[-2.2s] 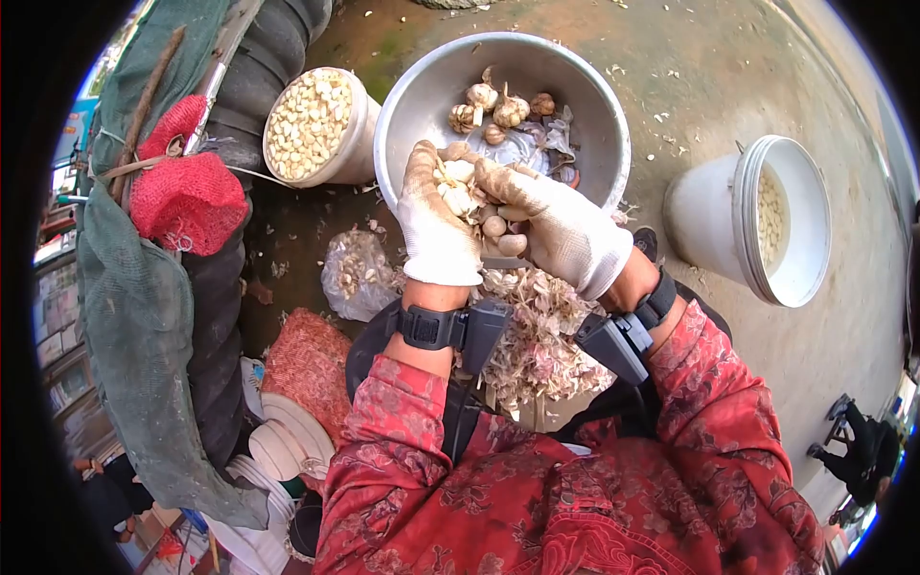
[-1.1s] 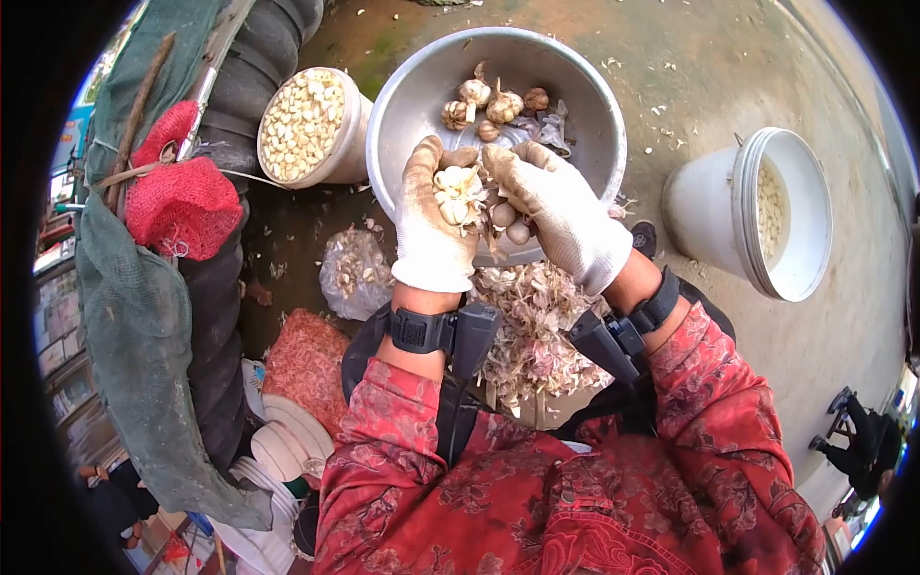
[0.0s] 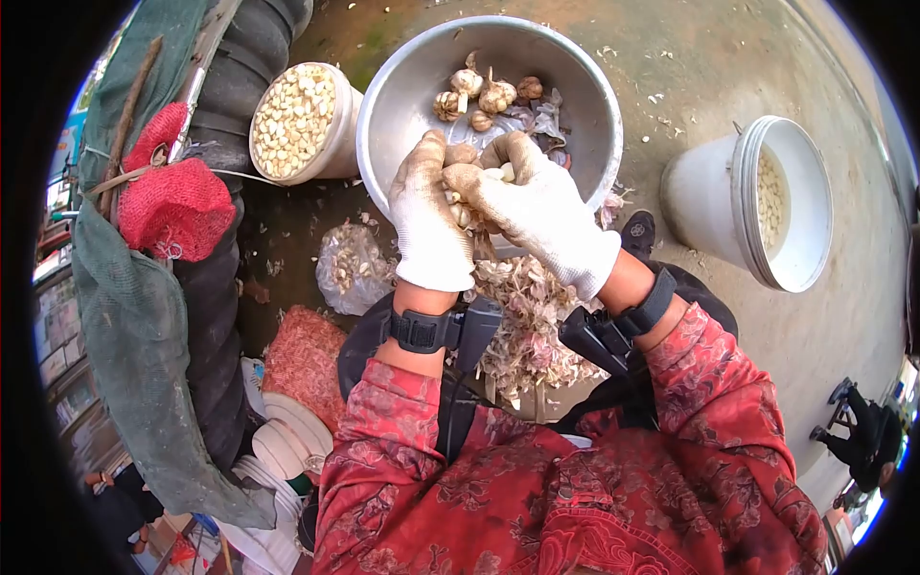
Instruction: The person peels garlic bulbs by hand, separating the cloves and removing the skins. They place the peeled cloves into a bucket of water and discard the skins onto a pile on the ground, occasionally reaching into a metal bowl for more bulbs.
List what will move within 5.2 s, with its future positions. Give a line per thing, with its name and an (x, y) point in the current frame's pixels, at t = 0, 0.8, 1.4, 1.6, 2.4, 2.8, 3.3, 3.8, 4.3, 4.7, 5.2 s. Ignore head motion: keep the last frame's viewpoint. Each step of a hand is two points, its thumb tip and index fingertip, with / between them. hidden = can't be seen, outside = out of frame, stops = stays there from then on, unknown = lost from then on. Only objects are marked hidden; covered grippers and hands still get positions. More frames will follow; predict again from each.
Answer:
partly peeled garlic bulb: (461, 206) (463, 201) (451, 199) (454, 198) (452, 195) (463, 202) (468, 214) (487, 250) (533, 317) (563, 294) (556, 281)
handful of peeled garlic cloves: (499, 172) (505, 182) (508, 177) (509, 175) (509, 201) (534, 183) (571, 158) hidden hidden hidden hidden
left hand: (427, 141)/(454, 152) (432, 152)/(466, 164) (427, 151)/(456, 156) (424, 155)/(454, 157) (425, 158)/(450, 153) (435, 149)/(465, 154) (443, 156)/(461, 170) (465, 178)/(486, 206) (540, 249)/(561, 236) (544, 292)/(562, 224) (564, 309)/(576, 252)
right hand: (459, 180)/(479, 181) (472, 182)/(486, 175) (465, 179)/(467, 173) (477, 167)/(470, 171) (496, 159)/(471, 169) (498, 161)/(486, 176) (579, 120)/(560, 137) (850, 219)/(846, 227) (577, 307)/(546, 284) (600, 288)/(574, 268) (621, 290)/(599, 281)

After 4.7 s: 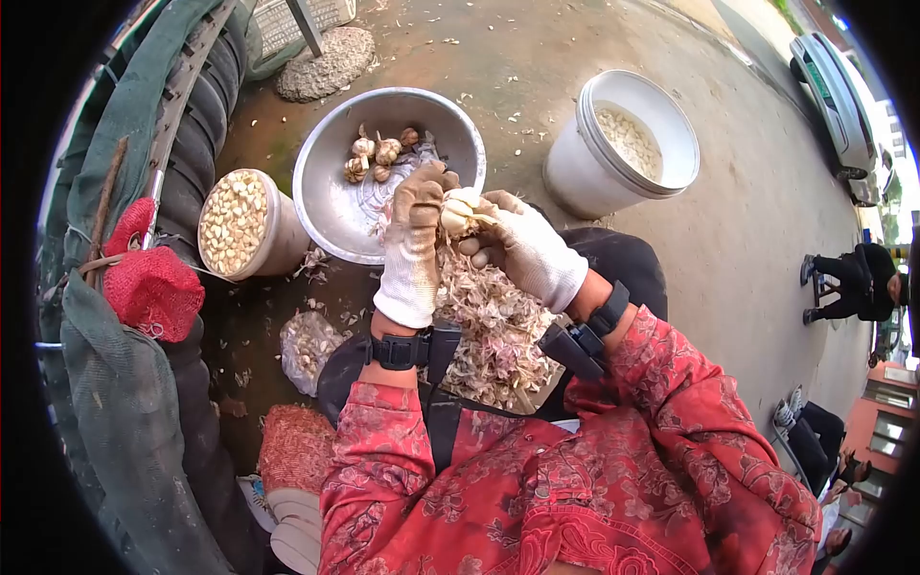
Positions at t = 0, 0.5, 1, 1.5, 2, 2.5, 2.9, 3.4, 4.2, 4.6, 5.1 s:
partly peeled garlic bulb: (460, 213) (450, 204) (451, 214) (448, 218) (444, 220) (448, 222) (445, 216) (439, 213) (441, 209) (441, 208) (429, 205)
left hand: (439, 196)/(440, 170) (464, 219)/(455, 182) (468, 231)/(457, 201) (455, 243)/(462, 196) (451, 224)/(451, 191) (452, 232)/(461, 195) (447, 220)/(449, 199) (435, 229)/(442, 201) (436, 225)/(439, 202) (434, 226)/(440, 206) (427, 225)/(432, 198)
right hand: (482, 200)/(464, 205) (493, 191)/(484, 205) (467, 197)/(478, 191) (462, 203)/(466, 200) (451, 206)/(463, 207) (457, 212)/(459, 204) (460, 203)/(457, 203) (459, 199)/(457, 203) (448, 220)/(462, 213) (451, 205)/(451, 205) (452, 200)/(440, 203)

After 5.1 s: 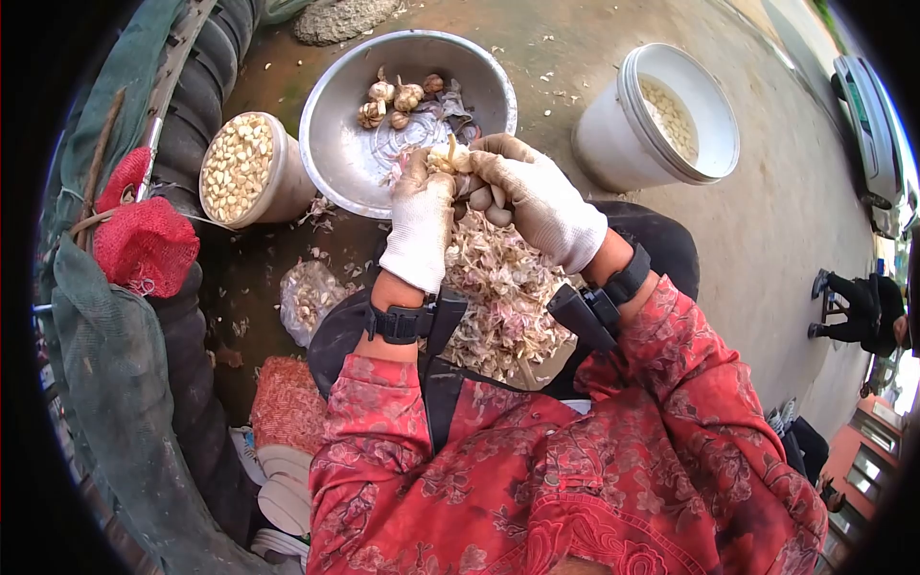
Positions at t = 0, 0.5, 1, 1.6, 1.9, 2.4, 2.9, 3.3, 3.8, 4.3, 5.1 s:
partly peeled garlic bulb: (450, 158) (463, 162) (468, 170) (462, 177) (463, 178) (461, 166) (472, 169) (481, 169) (477, 177) (478, 172) (490, 154)
handful of peeled garlic cloves: hidden hidden hidden hidden hidden (519, 168) (689, 95) hidden hidden hidden hidden
left hand: (445, 181)/(454, 150) (444, 183)/(448, 152) (453, 183)/(468, 145) (451, 177)/(471, 146) (454, 190)/(471, 147) (448, 168)/(459, 130) (449, 176)/(462, 129) (459, 177)/(474, 131) (477, 158)/(480, 135) (468, 166)/(476, 136) (476, 149)/(483, 143)
right hand: (478, 155)/(464, 158) (465, 159)/(465, 161) (498, 150)/(492, 157) (473, 169)/(474, 167) (481, 162)/(479, 159) (513, 135)/(492, 143) (701, 78)/(688, 87) (599, 81)/(585, 95) (490, 160)/(478, 139) (490, 155)/(480, 158) (521, 130)/(523, 137)

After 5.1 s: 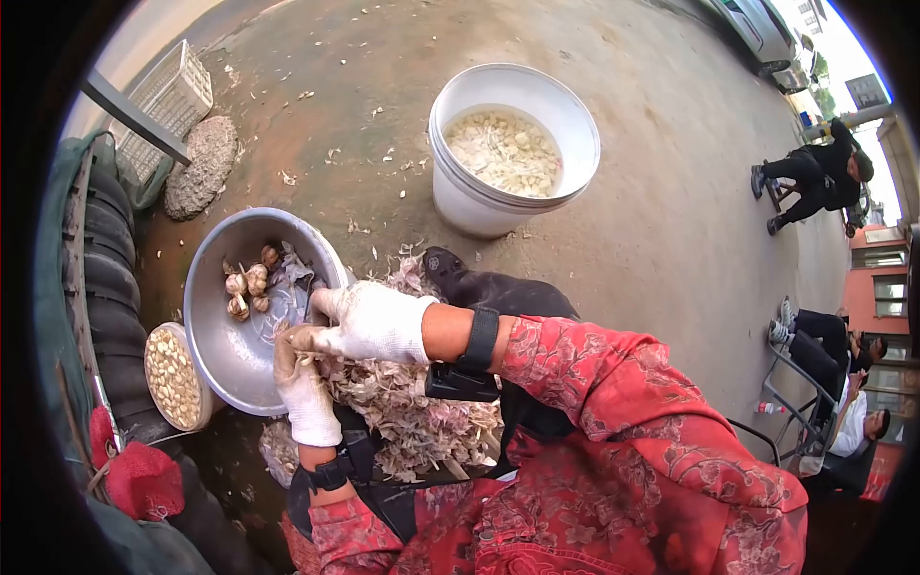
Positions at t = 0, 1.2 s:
partly peeled garlic bulb: (310, 352) (290, 354)
left hand: (305, 341)/(309, 331) (283, 364)/(274, 324)
right hand: (306, 343)/(327, 322) (280, 346)/(298, 350)

